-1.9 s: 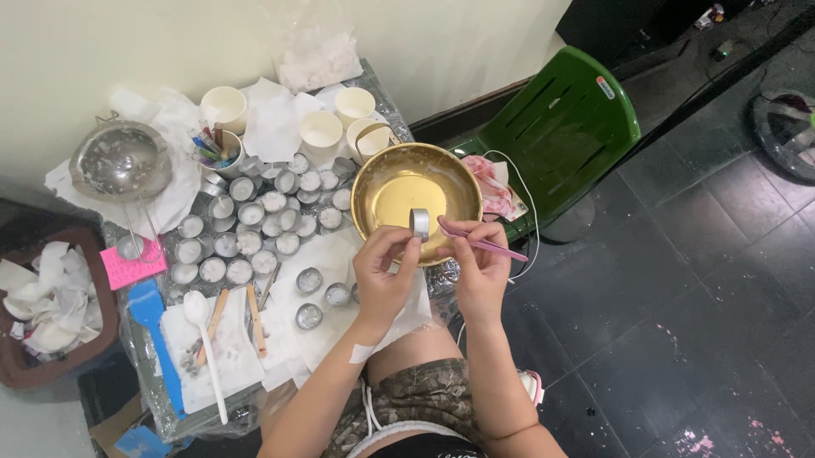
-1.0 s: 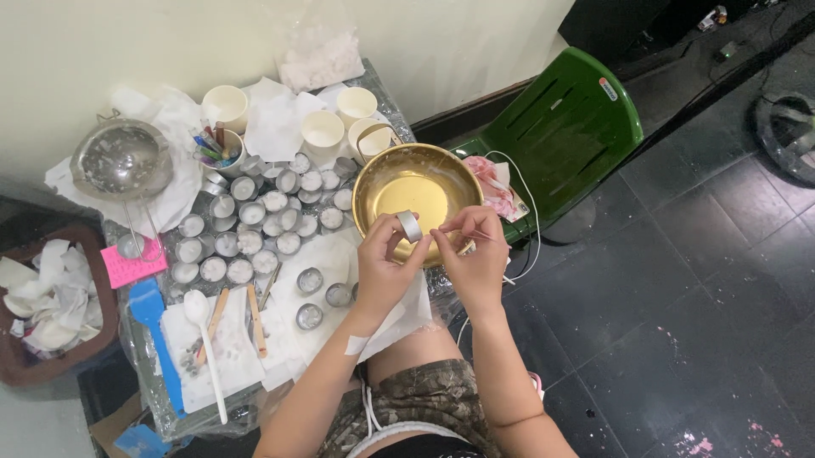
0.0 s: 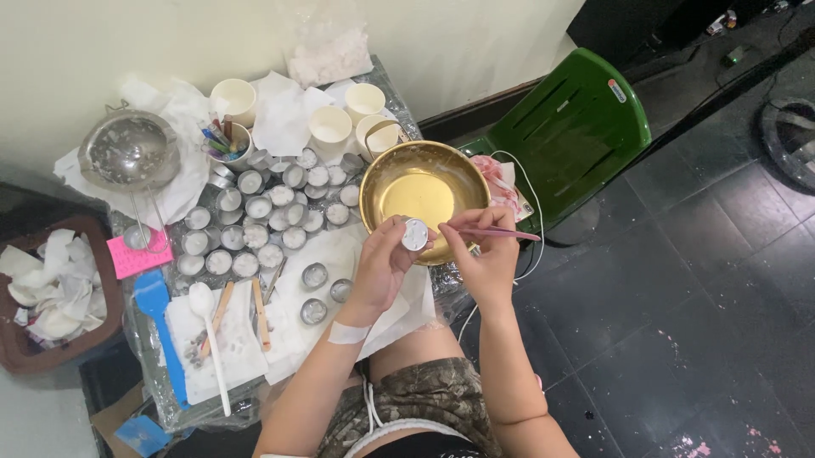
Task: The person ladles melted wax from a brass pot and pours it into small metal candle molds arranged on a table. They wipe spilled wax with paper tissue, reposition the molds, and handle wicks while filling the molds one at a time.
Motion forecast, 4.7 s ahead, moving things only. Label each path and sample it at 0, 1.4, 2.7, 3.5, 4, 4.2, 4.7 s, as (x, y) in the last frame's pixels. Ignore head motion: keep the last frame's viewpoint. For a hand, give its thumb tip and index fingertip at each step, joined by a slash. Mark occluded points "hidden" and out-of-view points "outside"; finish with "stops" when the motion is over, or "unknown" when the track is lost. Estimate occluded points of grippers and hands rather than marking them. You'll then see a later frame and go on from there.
pink tweezers: (493, 232) (489, 234) hidden (327, 322) (336, 311) (339, 307) (343, 303)
small metal candle mold: (414, 234) (404, 232) (315, 342) stops
small metal candle mold: (341, 290) (341, 290) (341, 290) (336, 297) (333, 302) stops
left hand: (398, 225)/(417, 223) (419, 232)/(401, 224) (330, 362)/(323, 345) (294, 348)/(295, 330) (300, 351)/(284, 330) (299, 344)/(281, 323) (304, 344)/(303, 335)
right hand: (448, 227)/(477, 226) (466, 230)/(478, 229) (418, 266)/(437, 256) (315, 332)/(310, 324) (318, 336)/(305, 325) (319, 321)/(313, 303) (304, 312)/(304, 303)

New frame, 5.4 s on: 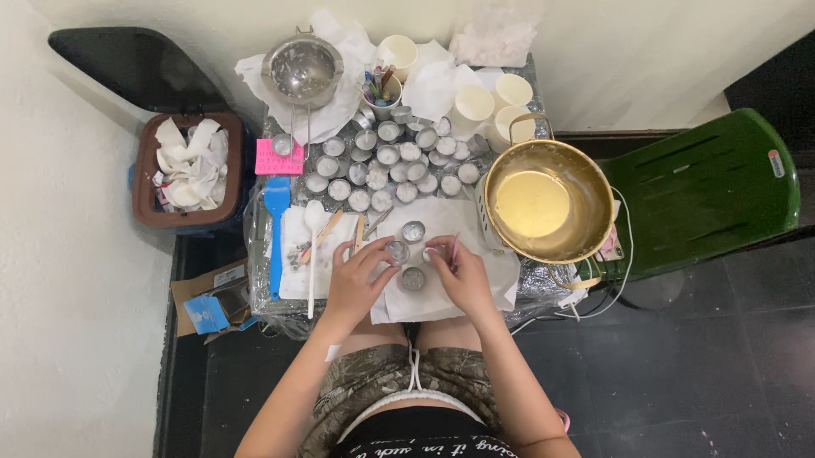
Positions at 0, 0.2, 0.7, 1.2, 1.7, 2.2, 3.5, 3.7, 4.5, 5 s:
pink tweezers: (455, 253) (464, 256) (435, 219) (467, 236) (474, 267) (464, 251) (460, 254) (471, 273) (479, 273) (461, 269)
small metal candle mold: hidden hidden hidden hidden hidden hidden (410, 258) (412, 273) (388, 268) (399, 262)
small metal candle mold: hidden hidden hidden hidden hidden hidden (429, 258) (441, 272) (456, 270) (446, 271)
left hand: (397, 270)/(390, 261) (394, 266)/(386, 254) (415, 224)/(415, 221) (407, 222)/(409, 209) (400, 281)/(391, 250) (368, 217)/(369, 196) (419, 279)/(412, 262) (411, 287)/(402, 276) (393, 284)/(392, 272) (394, 278)/(395, 259)
right hand: (430, 254)/(430, 246) (449, 257)/(449, 249) (423, 235)/(431, 228) (457, 243)/(457, 239) (455, 273)/(473, 259) (456, 251)/(458, 244) (430, 272)/(451, 266) (442, 289)/(462, 283) (454, 284)/(469, 260) (445, 287)/(457, 262)

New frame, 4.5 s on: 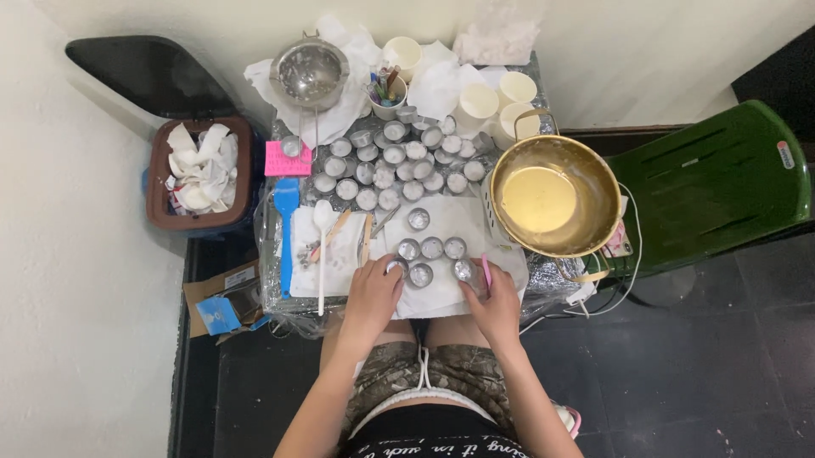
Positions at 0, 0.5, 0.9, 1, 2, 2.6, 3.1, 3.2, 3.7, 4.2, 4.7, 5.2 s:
pink tweezers: (486, 272) (468, 268) (476, 259) (468, 254) (449, 235) (475, 262) (472, 258) (473, 259) (482, 267) stops
small metal candle mold: (463, 270) (453, 271) (448, 269) (449, 269) hidden (447, 267) stops
small metal candle mold: (292, 146) (292, 146) (292, 146) (292, 146) (391, 205) (452, 207) stops
small metal candle mold: hidden hidden hidden hidden hidden hidden (483, 139) (480, 139) (463, 208) (464, 226) stops
left hand: (401, 284)/(400, 272) (402, 278)/(403, 259) (346, 237)/(339, 226) (315, 219)/(309, 206) (394, 223)/(387, 218) (461, 171)/(468, 159) (477, 159)/(478, 160) (477, 155)/(481, 152) (451, 231)/(458, 223) (452, 249)/(459, 241) (406, 124)/(409, 123) (412, 114)/(416, 112)
right hand: (461, 284)/(476, 259) (453, 287)/(465, 261) (455, 271)/(464, 257) (451, 262)/(459, 246) (442, 241)/(439, 229) (473, 262)/(467, 266) (467, 262)/(462, 266) (469, 262)/(464, 268) (466, 266)/(463, 262) (468, 262)/(464, 260) (467, 264)/(464, 265) (468, 266)/(469, 272)

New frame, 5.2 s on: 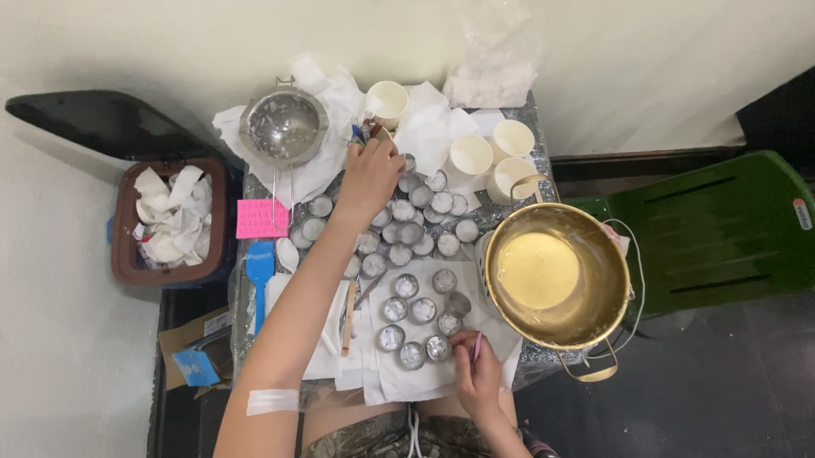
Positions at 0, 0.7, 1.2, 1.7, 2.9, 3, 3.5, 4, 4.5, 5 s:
pink tweezers: (478, 347) (475, 348) (473, 351) (473, 350) (491, 369) (490, 381) (476, 357) (456, 326) (457, 336) (461, 336)
left hand: (396, 175)/(400, 172) (401, 166)/(403, 166) (412, 129)/(412, 134) (404, 150)/(404, 151) (370, 338)/(360, 331) (368, 334)/(360, 327) (377, 333)/(372, 311) (374, 342)/(390, 320) (395, 344)/(393, 332) (423, 347)/(414, 325)
right hand: (461, 346)/(462, 353) (460, 347)/(460, 351) (458, 348)/(460, 352) (458, 349)/(460, 350) (457, 361)/(474, 371) (461, 369)/(481, 383) (456, 364)/(462, 342) (454, 336)/(459, 319) (456, 342)/(460, 333) (448, 344)/(460, 324)

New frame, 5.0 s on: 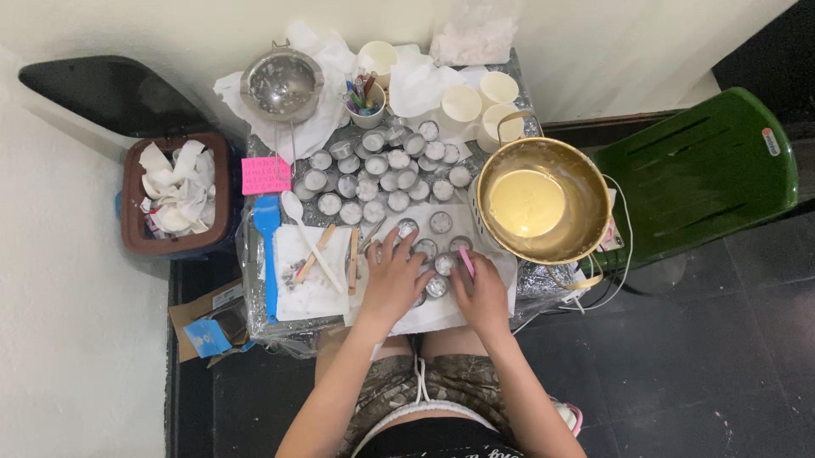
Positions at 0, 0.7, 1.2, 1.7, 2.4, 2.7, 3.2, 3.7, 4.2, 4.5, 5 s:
pink tweezers: (466, 262) (421, 236) (406, 243) (385, 232) (470, 273) (481, 279) (441, 266) (457, 270) (422, 310) (368, 294) (334, 242)
left hand: (432, 275)/(423, 257) (390, 273)/(386, 250) (386, 270)/(392, 252) (373, 270)/(379, 253) (379, 274)/(388, 259) (390, 280)/(398, 255) (432, 286)/(429, 253) (433, 278)/(432, 249) (410, 341)/(413, 324) (354, 325)/(363, 320) (332, 268)/(324, 268)
right hand: (454, 270)/(465, 252) (429, 249)/(432, 232) (416, 254)/(417, 239) (413, 243)/(395, 222) (452, 284)/(459, 273) (476, 296)/(470, 305) (443, 280)/(444, 259) (444, 283)/(449, 255) (413, 327)/(413, 326) (415, 325)/(407, 311) (437, 321)/(431, 313)

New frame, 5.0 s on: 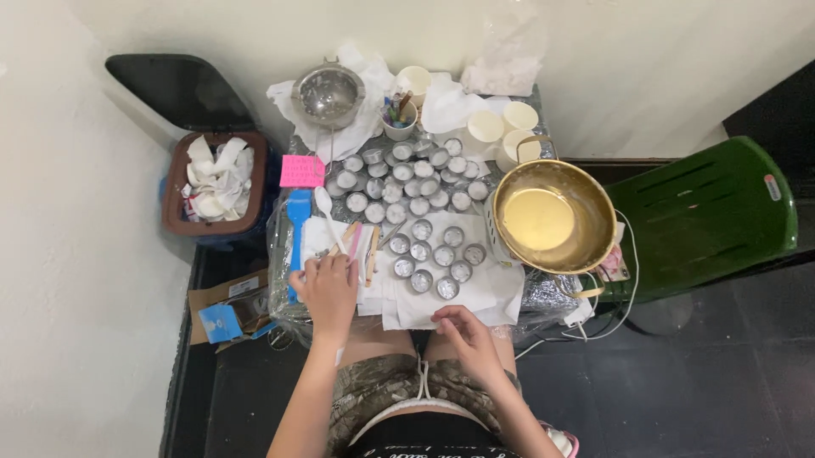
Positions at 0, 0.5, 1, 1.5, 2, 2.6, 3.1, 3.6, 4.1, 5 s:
small metal candle mold: (447, 288) (447, 288) (447, 288) (447, 288) (447, 288) (447, 288) (447, 288) (447, 288) (447, 288) (434, 309)
white paper tissue: (450, 107) (450, 107) (450, 107) (450, 107) (450, 107) (454, 97) (444, 98) (409, 243) (465, 325) (436, 342)
left hand: (353, 261)/(345, 261) (457, 350)/(461, 312) (412, 317)/(416, 302) (405, 319)/(408, 304) (392, 297)/(405, 287) (389, 274)/(400, 261) (387, 271)/(395, 259) (395, 289)/(409, 263) (417, 299)/(415, 289) (433, 332)/(429, 322)
right hand: (443, 324)/(438, 316) (474, 296)/(441, 276) (531, 306)/(498, 303) (607, 274)/(586, 286) (503, 262)/(504, 251) (430, 128)/(438, 106) (428, 104)/(438, 97) (432, 302)/(438, 282) (496, 309)/(500, 301) (455, 315)/(454, 291)

